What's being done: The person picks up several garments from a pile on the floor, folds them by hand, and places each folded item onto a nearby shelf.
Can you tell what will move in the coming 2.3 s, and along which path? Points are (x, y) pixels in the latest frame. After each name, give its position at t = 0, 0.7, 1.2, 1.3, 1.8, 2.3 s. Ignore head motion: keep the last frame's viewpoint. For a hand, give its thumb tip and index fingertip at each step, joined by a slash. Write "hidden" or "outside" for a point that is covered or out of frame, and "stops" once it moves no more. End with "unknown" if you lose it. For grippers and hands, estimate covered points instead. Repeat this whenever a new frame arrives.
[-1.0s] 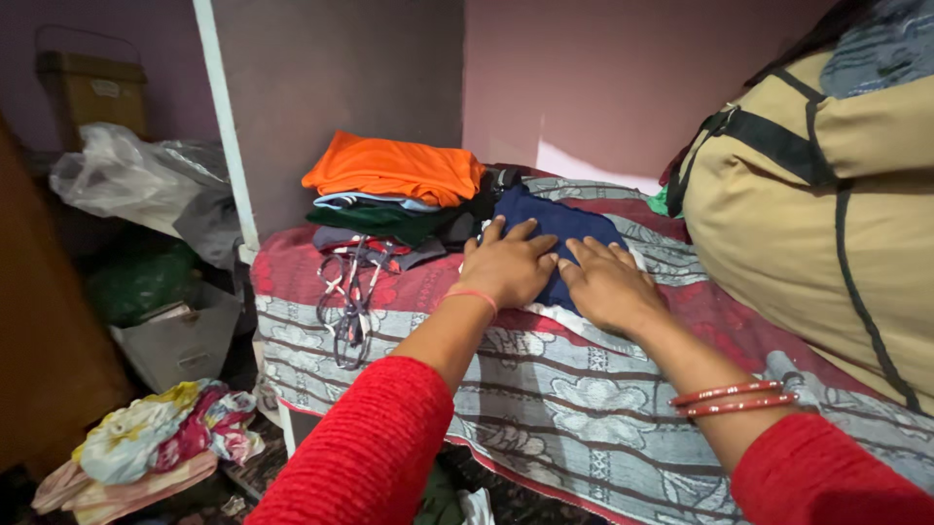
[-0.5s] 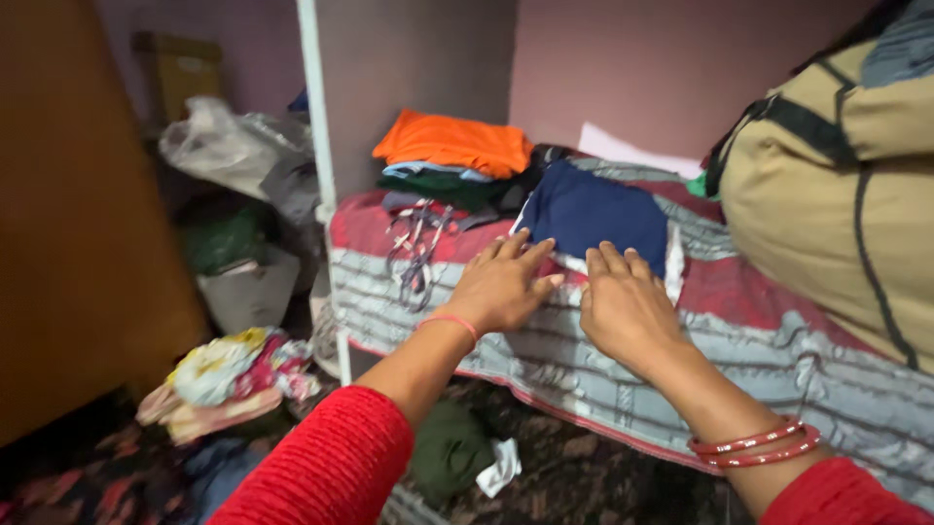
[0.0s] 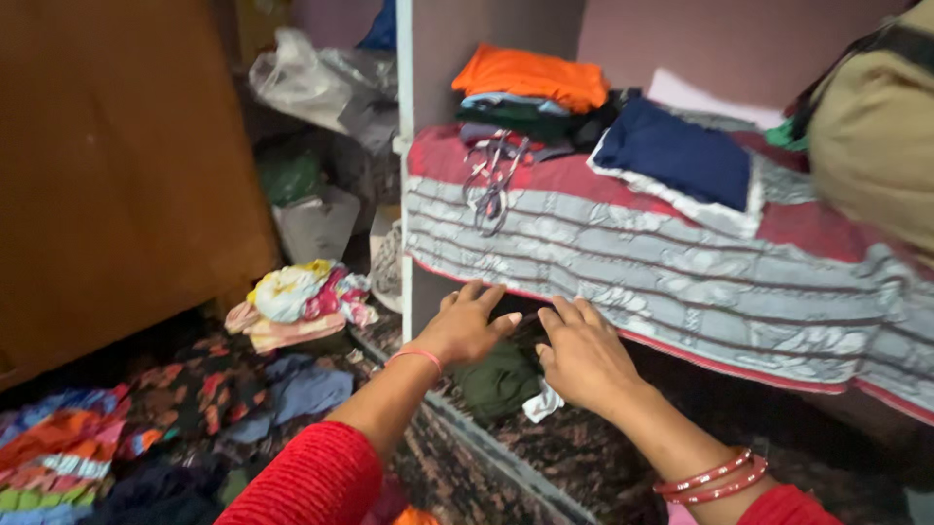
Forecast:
left hand: (513, 322)/(498, 286) (471, 357)/(454, 346) (477, 357)/(457, 353) (478, 356)/(459, 353) (487, 358)/(468, 360) (481, 367)/(476, 378)
right hand: (542, 353)/(546, 310) (490, 368)/(496, 343) (495, 365)/(506, 348) (497, 364)/(510, 347) (502, 374)/(522, 355) (501, 384)/(515, 374)

